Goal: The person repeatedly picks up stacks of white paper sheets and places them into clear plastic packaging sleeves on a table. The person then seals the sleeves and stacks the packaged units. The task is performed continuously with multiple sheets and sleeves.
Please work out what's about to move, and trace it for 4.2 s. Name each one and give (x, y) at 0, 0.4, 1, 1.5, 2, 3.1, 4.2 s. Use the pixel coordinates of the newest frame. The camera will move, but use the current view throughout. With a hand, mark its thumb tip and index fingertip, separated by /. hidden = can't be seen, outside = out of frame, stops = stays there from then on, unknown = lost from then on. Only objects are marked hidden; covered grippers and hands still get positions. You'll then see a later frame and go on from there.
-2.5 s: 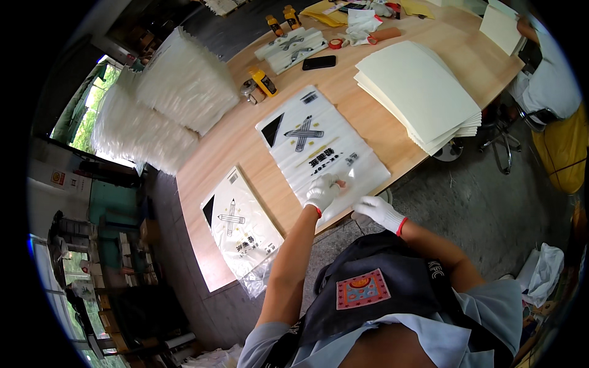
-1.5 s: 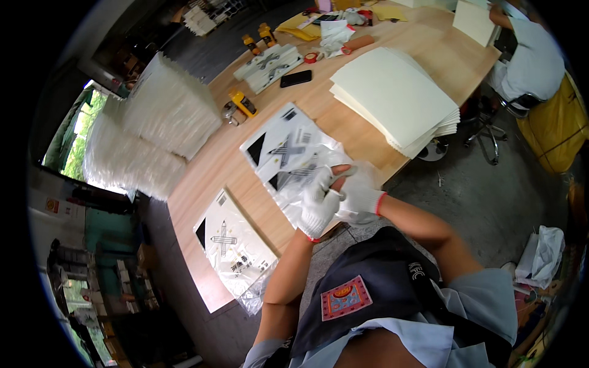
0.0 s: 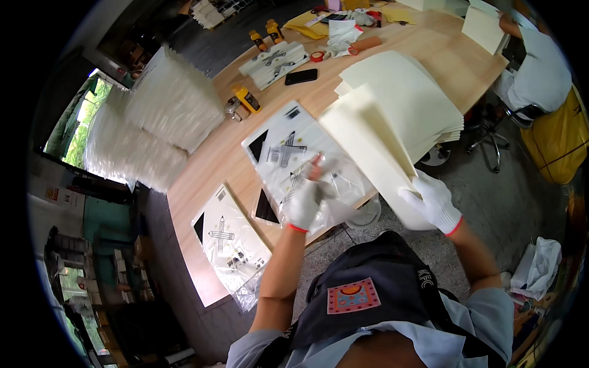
clear printed plastic sleeve: (304, 189) (286, 188) (291, 180) (304, 186) (315, 202) (233, 243) (231, 246)
stack of white paper sheets: (377, 155) (358, 196) (326, 192) (321, 207) (316, 197) (227, 239) (229, 241)
clear printed plastic sleeve: (296, 143) (296, 143) (296, 143) (296, 143) (296, 143) (296, 143) (301, 169)
left hand: (315, 165)/(320, 156) (345, 219)/(344, 200) (333, 201)/(339, 191) (299, 244)/(296, 247) (320, 266)/(315, 265) (236, 294)/(235, 295) (320, 199)/(321, 198)
right hand: (407, 191)/(410, 186) (381, 199)/(384, 197) (349, 226)/(343, 211) (378, 212)/(388, 213) (389, 242)/(399, 239) (270, 251)/(272, 251) (336, 211)/(337, 214)

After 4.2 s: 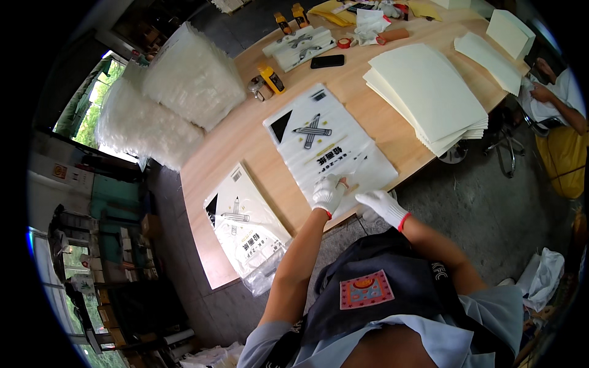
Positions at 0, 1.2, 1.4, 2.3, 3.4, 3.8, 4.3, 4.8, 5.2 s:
clear printed plastic sleeve: (329, 150) (349, 146) (342, 141) (329, 152) (328, 140) (337, 120) (327, 158) (347, 186) (347, 175)
stack of white paper sheets: (428, 90) (435, 89) (432, 89) (417, 140) (358, 176) (362, 153) (347, 179) (351, 191) (345, 168)
left hand: (342, 184)/(343, 183) (338, 152)/(321, 128) (374, 162)/(370, 141) (422, 216)/(411, 174) (357, 175)/(367, 162) (354, 181)/(367, 168) (364, 194)/(365, 185) (334, 258)/(330, 258) (339, 254)/(334, 250)
right hand: (359, 198)/(358, 201) (439, 144)/(434, 133) (436, 143)/(434, 134) (419, 175)/(419, 165) (364, 177)/(368, 175) (371, 155)/(367, 154) (381, 184)/(375, 171) (414, 223)/(420, 222) (415, 209)/(421, 211)

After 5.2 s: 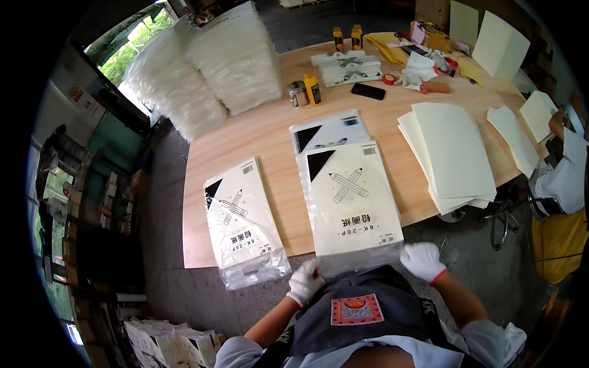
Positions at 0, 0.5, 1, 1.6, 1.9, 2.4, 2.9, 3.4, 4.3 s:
clear printed plastic sleeve: (354, 206) (336, 210) (239, 216) (239, 223) stops
stack of white paper sheets: (353, 199) (335, 205) (237, 210) (238, 215) stops
clear printed plastic sleeve: (329, 134) (329, 134) (329, 134) (329, 134) (348, 180) (339, 182) (333, 198) (376, 175) (362, 175)
stack of white paper sheets: (455, 149) (455, 149) (455, 149) (455, 149) (455, 149) (455, 149) (455, 149) (455, 149) (415, 200)
left hand: (320, 275)/(317, 270) (310, 251)/(311, 249) (229, 261)/(220, 255) (352, 221)/(347, 218) (355, 214)/(349, 216) (348, 196)/(350, 192) (378, 204)/(386, 192) (371, 215)/(376, 211) (375, 202)/(382, 192)
right hand: (405, 255)/(409, 258) (375, 244)/(368, 242) (275, 234)/(281, 235) (358, 259)/(356, 259) (363, 259)/(360, 260) (358, 200)/(356, 202) (374, 219)/(372, 217) (398, 215)/(394, 207) (434, 227)/(437, 216)

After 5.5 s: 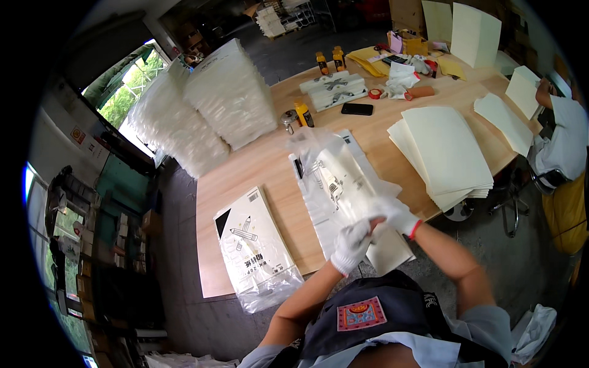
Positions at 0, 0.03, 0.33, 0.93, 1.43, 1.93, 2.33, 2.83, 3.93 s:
clear printed plastic sleeve: (336, 179) (342, 176) (337, 190) (356, 223) (361, 221) (345, 227) (253, 240) stops
stack of white paper sheets: (363, 210) (365, 205) (363, 214) (359, 234) (360, 215) (343, 220) (250, 233) stops
left hand: (375, 235)/(387, 224) (381, 228)/(394, 216) (370, 222)/(376, 214) (329, 277)/(326, 279) (337, 298)/(333, 295) (315, 271)/(315, 267) (239, 281)/(237, 275) (261, 244)/(253, 231) (298, 129)/(300, 132)
right hand: (380, 211)/(374, 205) (378, 209)/(373, 202) (371, 237)/(370, 221) (408, 257)/(416, 260) (416, 270)/(421, 270) (386, 256)/(382, 255) (291, 252)/(298, 254) (337, 275)/(334, 274) (362, 193)/(359, 194)

